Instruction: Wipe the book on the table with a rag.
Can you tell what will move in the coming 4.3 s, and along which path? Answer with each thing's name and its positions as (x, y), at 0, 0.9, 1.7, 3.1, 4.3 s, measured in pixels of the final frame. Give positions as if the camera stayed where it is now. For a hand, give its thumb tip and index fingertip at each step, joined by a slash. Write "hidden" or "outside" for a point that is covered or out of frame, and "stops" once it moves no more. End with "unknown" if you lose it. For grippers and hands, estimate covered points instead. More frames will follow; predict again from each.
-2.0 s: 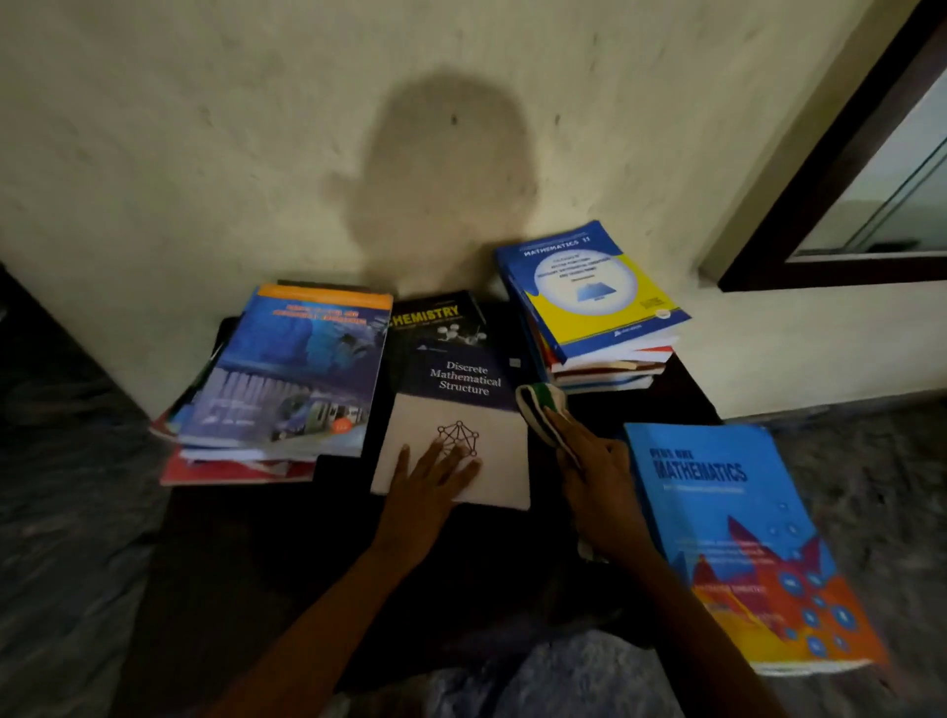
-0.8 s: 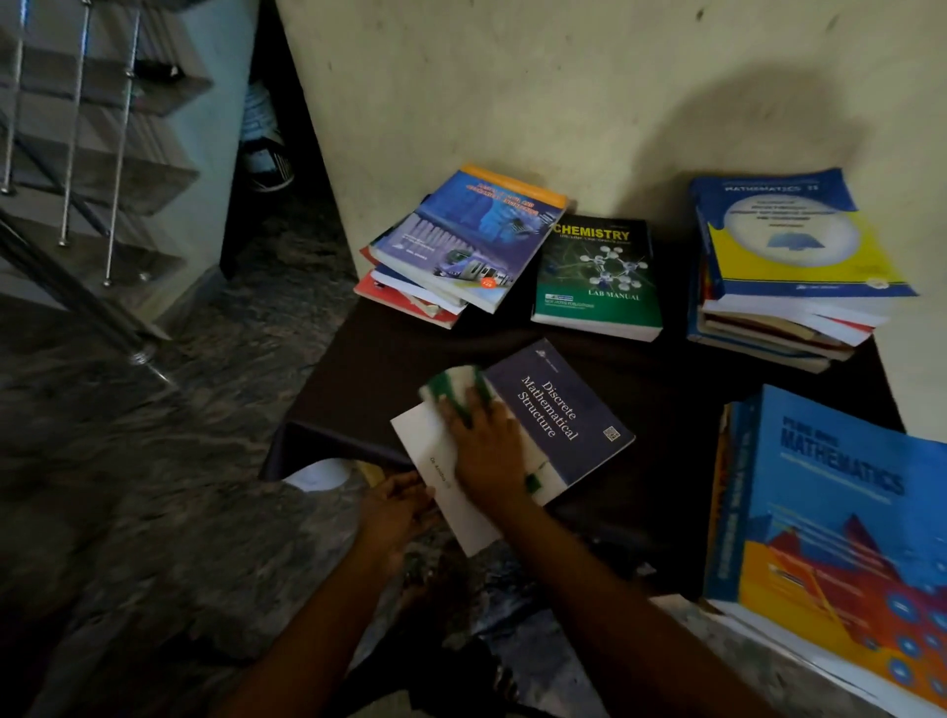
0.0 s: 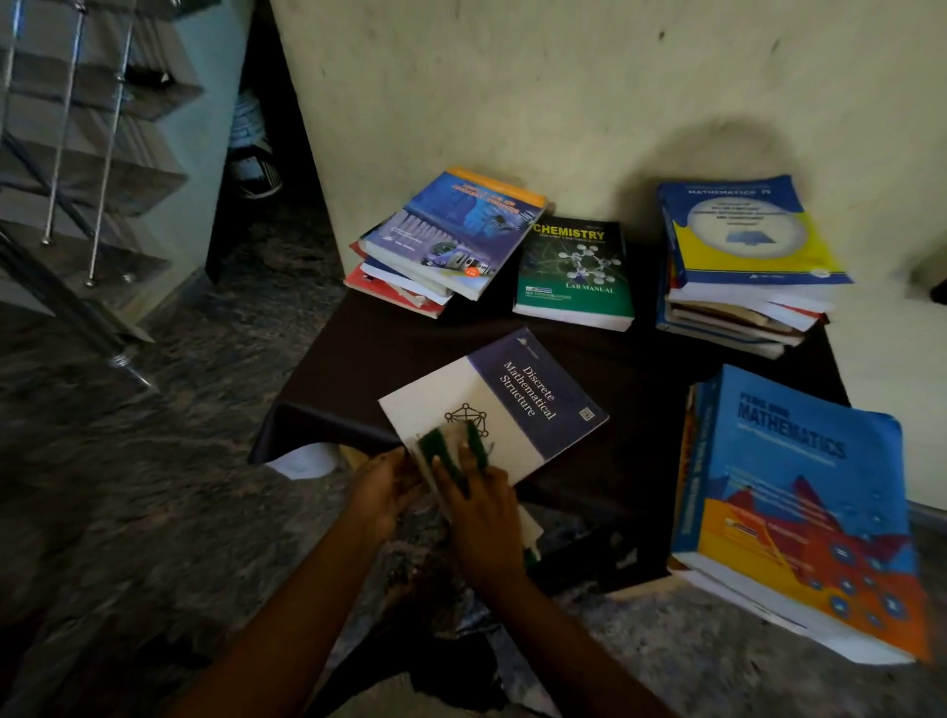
green and white striped rag: (451, 453) (650, 371) (506, 345) (602, 341) (568, 220)
navy and white Discrete Mathematical Structure book: (493, 420) (522, 388) (507, 412) (524, 376) (467, 221)
left hand: (410, 454)/(421, 452) (479, 441)/(497, 419) (445, 467)/(448, 466) (499, 377)/(498, 365) (442, 290)/(471, 251)
right hand: (435, 523)/(436, 462) (654, 427)/(651, 372) (499, 378)/(485, 345) (639, 394)/(621, 333) (589, 274)/(584, 219)

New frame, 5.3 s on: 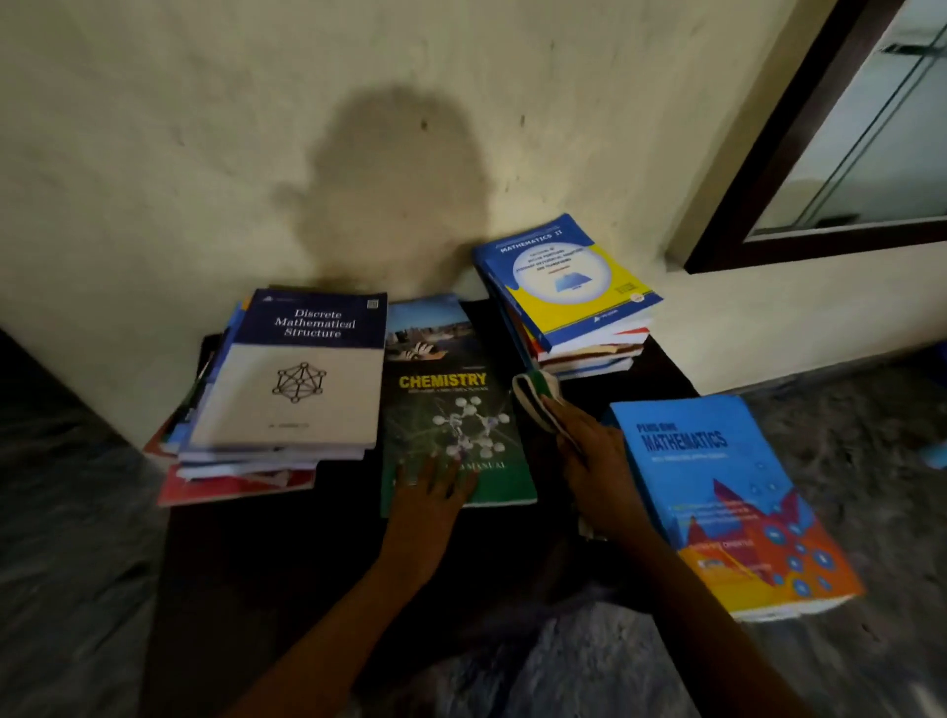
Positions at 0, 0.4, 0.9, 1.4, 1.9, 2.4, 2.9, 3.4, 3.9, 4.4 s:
green and white striped rag: (537, 398) (463, 456) (408, 485) (480, 470) (434, 641) (574, 489) (628, 493) (468, 502) (370, 568) (498, 482)
green Chemistry lab manual: (453, 434) (432, 562) (441, 563) (437, 560) (444, 555) (497, 567) (474, 553) (433, 575) (442, 567) (431, 572)
left hand: (436, 554)/(467, 494) (390, 649)/(385, 609) (367, 659)/(373, 657) (385, 661)/(402, 655) (386, 634)/(407, 639) (472, 620)/(467, 612) (470, 601)/(485, 567) (407, 682)/(397, 663) (431, 688)/(434, 672) (417, 675)/(430, 664)
right hand: (560, 441)/(544, 397) (496, 486)/(465, 449) (418, 527)/(398, 473) (509, 512)/(477, 468) (465, 712)/(421, 654) (615, 528)/(589, 475) (656, 534)/(651, 493) (499, 519)/(462, 482) (403, 604)/(361, 574) (503, 533)/(481, 481)

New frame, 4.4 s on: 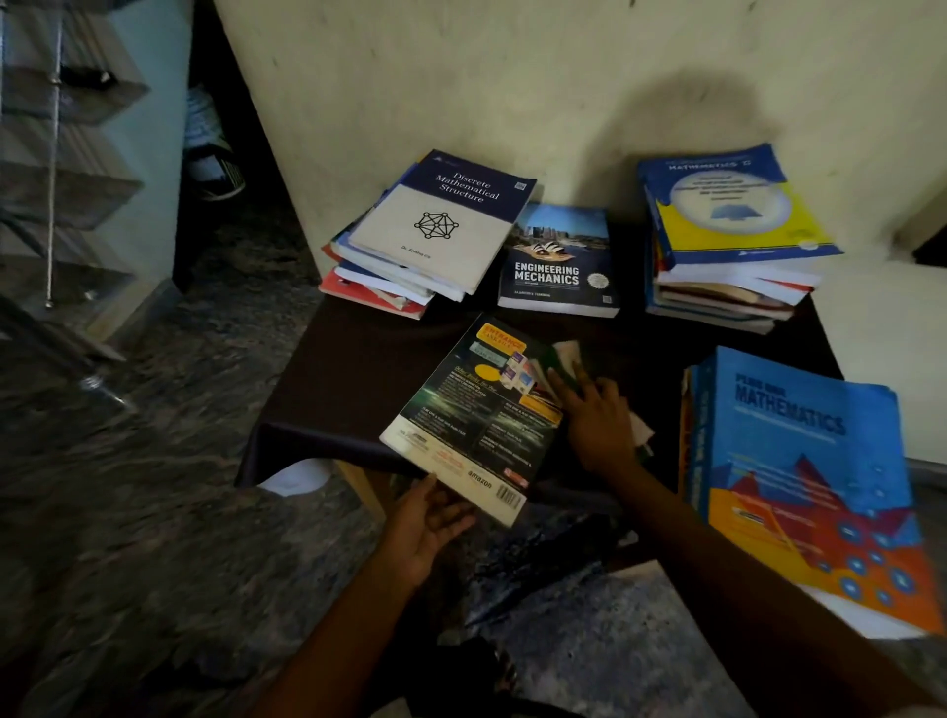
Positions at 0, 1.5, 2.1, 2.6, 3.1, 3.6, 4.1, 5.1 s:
green and white striped rag: (565, 370) (613, 263) (601, 262) (664, 310) (638, 302) (590, 318) (582, 317) (542, 346)
green Chemistry lab manual: (479, 415) (461, 192) (447, 220) stops
Engineering Mechanics book: (559, 261) (559, 261) (559, 261) (570, 257) (545, 329) (540, 359) (503, 414) (477, 418)
left hand: (438, 474)/(451, 477) (419, 214)/(469, 188) (538, 289)/(561, 250) (568, 307)/(573, 265) (505, 414)/(525, 375) (508, 388)/(457, 369) (432, 432)/(433, 420) (385, 426)/(402, 428)
right hand: (552, 415)/(550, 362) (646, 349)/(629, 251) (624, 318)/(626, 253) (675, 370)/(681, 308) (653, 345)/(650, 294) (614, 362)/(603, 309) (605, 350)/(592, 308) (547, 384)/(541, 344)

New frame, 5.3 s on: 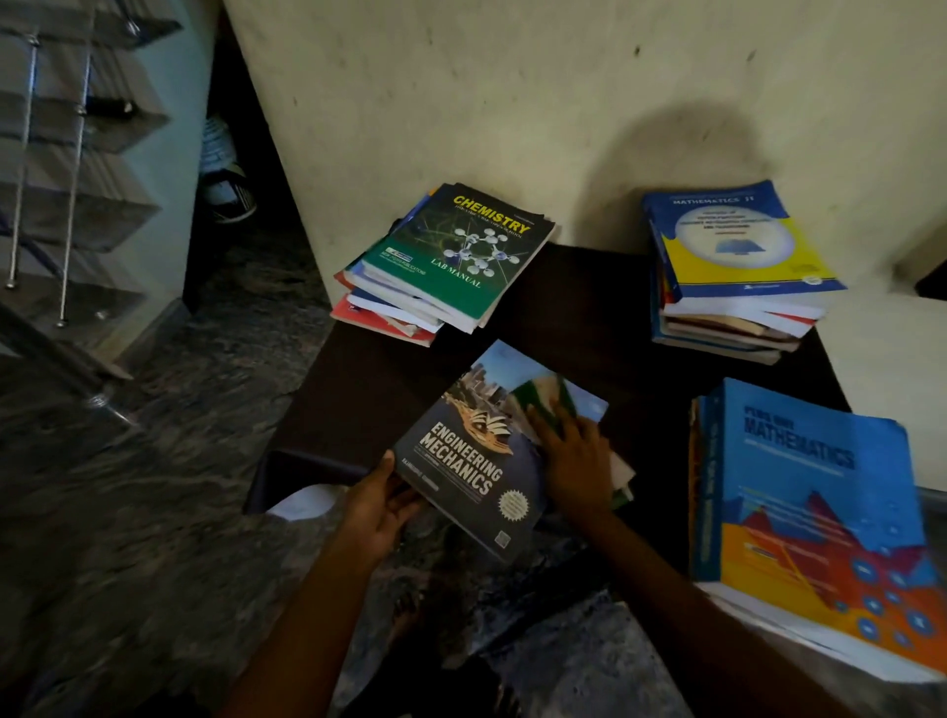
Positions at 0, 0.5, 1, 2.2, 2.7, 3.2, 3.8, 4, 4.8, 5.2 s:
green and white striped rag: (547, 404) (555, 443) (683, 408) (428, 459) (515, 472) (582, 412) (686, 311) (629, 294) (555, 268) (713, 311)
Engineering Mechanics book: (496, 447) (509, 443) (539, 408) (516, 446) (513, 450) (518, 442) (613, 217) (506, 226) (454, 233) (452, 235)
left hand: (398, 452)/(412, 454) (468, 445)/(459, 443) (550, 437)/(565, 420) (444, 521)/(455, 514) (442, 504)/(450, 508) (491, 465)/(487, 453) (560, 248)/(552, 228) (481, 256)/(510, 229) (425, 299)/(447, 248) (633, 269)/(631, 287)
right hand: (540, 453)/(532, 400) (592, 501)/(559, 445) (705, 466)/(699, 410) (444, 502)/(418, 466) (499, 555)/(495, 487) (611, 458)/(591, 411) (712, 388)/(708, 310) (659, 352)/(639, 297) (582, 309)/(572, 257) (727, 361)/(721, 313)

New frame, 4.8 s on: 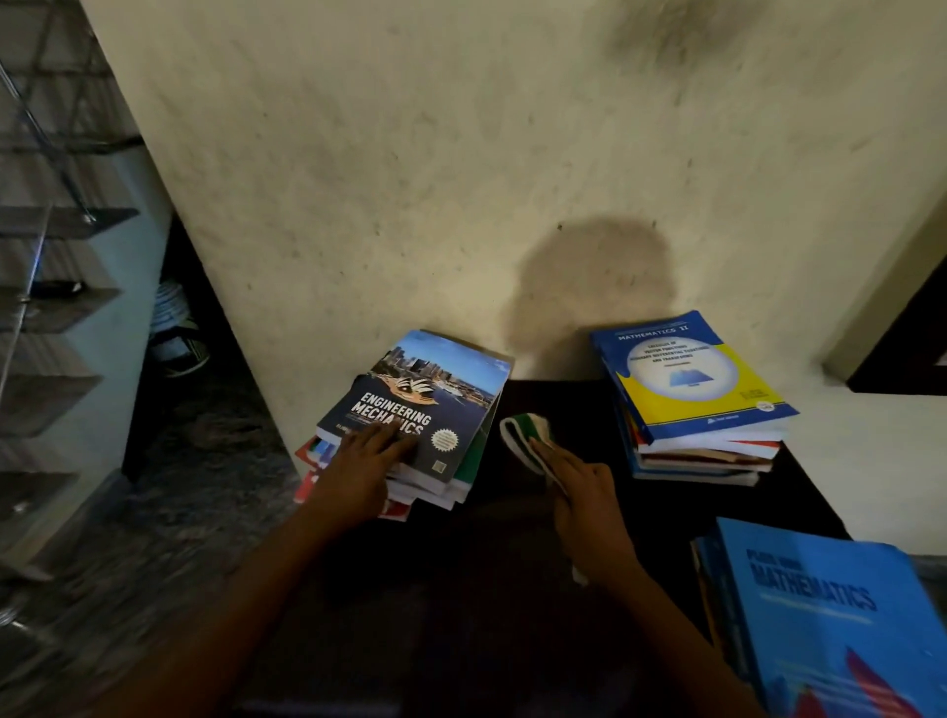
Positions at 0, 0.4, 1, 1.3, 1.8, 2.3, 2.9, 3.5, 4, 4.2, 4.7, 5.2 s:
green and white striped rag: (527, 440) (691, 466) (743, 503) (673, 489) (529, 518) (465, 566) (577, 527) (609, 665) (719, 604) (671, 601) (578, 519) (461, 684)
blue and yellow Mathematics II book: (690, 375) (690, 375) (655, 393) (597, 494) (526, 623) (522, 620) (522, 627) (551, 643) (592, 615) (571, 665) (564, 672) (564, 660)
left hand: (396, 481)/(414, 423) (601, 424)/(601, 436) (611, 432)/(610, 438) (536, 570)/(538, 553) (434, 682)/(439, 685) (413, 677)/(434, 673) (438, 684)/(440, 685) (510, 665)/(477, 645) (549, 662)/(593, 622) outside/(571, 715) outside outside
right hand: (562, 478)/(542, 427) (720, 521)/(698, 467) (776, 569)/(749, 509) (699, 541)/(673, 491) (564, 539)/(534, 504) (478, 625)/(457, 589) (596, 577)/(573, 539) outside/(620, 657) (751, 668)/(740, 612) (703, 653)/(683, 598) (598, 553)/(577, 510) outside/(469, 696)

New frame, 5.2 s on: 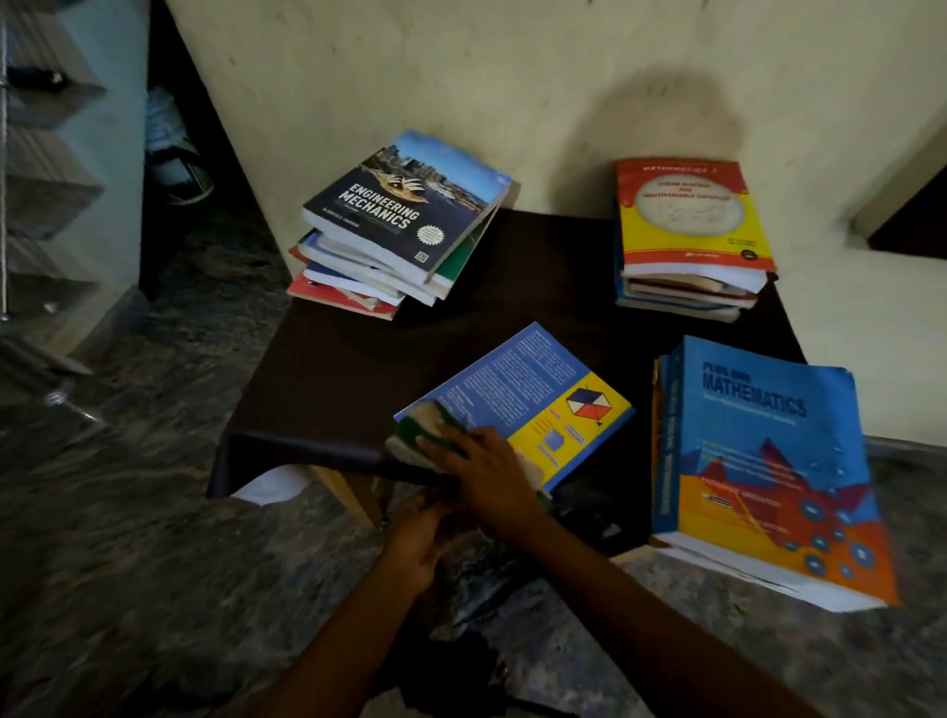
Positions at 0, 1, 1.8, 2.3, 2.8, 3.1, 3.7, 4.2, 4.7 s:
green and white striped rag: (426, 435) (563, 383) (440, 380) (445, 373) (688, 306) (727, 320) (671, 273) (552, 322) (487, 360)
blue and yellow Mathematics II book: (512, 415) (489, 404) (294, 410) (295, 399) stops
red and yellow Mathematics I book: (691, 216) (691, 216) (691, 216) (691, 216) (691, 216) (690, 214) (604, 272) (527, 403) (528, 401)
left hand: (461, 502)/(468, 490) (466, 416)/(457, 398) (283, 474)/(311, 437) (321, 475)/(344, 416) (599, 236)/(586, 260) (670, 247)/(634, 264) (541, 334)/(538, 314) (441, 430)/(442, 421) (430, 423)/(440, 417)
right hand: (462, 475)/(433, 447) (582, 437)/(567, 387) (467, 415)/(449, 383) (481, 407)/(459, 369) (702, 350)/(699, 312) (752, 366)/(736, 327) (683, 323)/(676, 274) (575, 349)/(559, 312) (490, 421)/(472, 382)

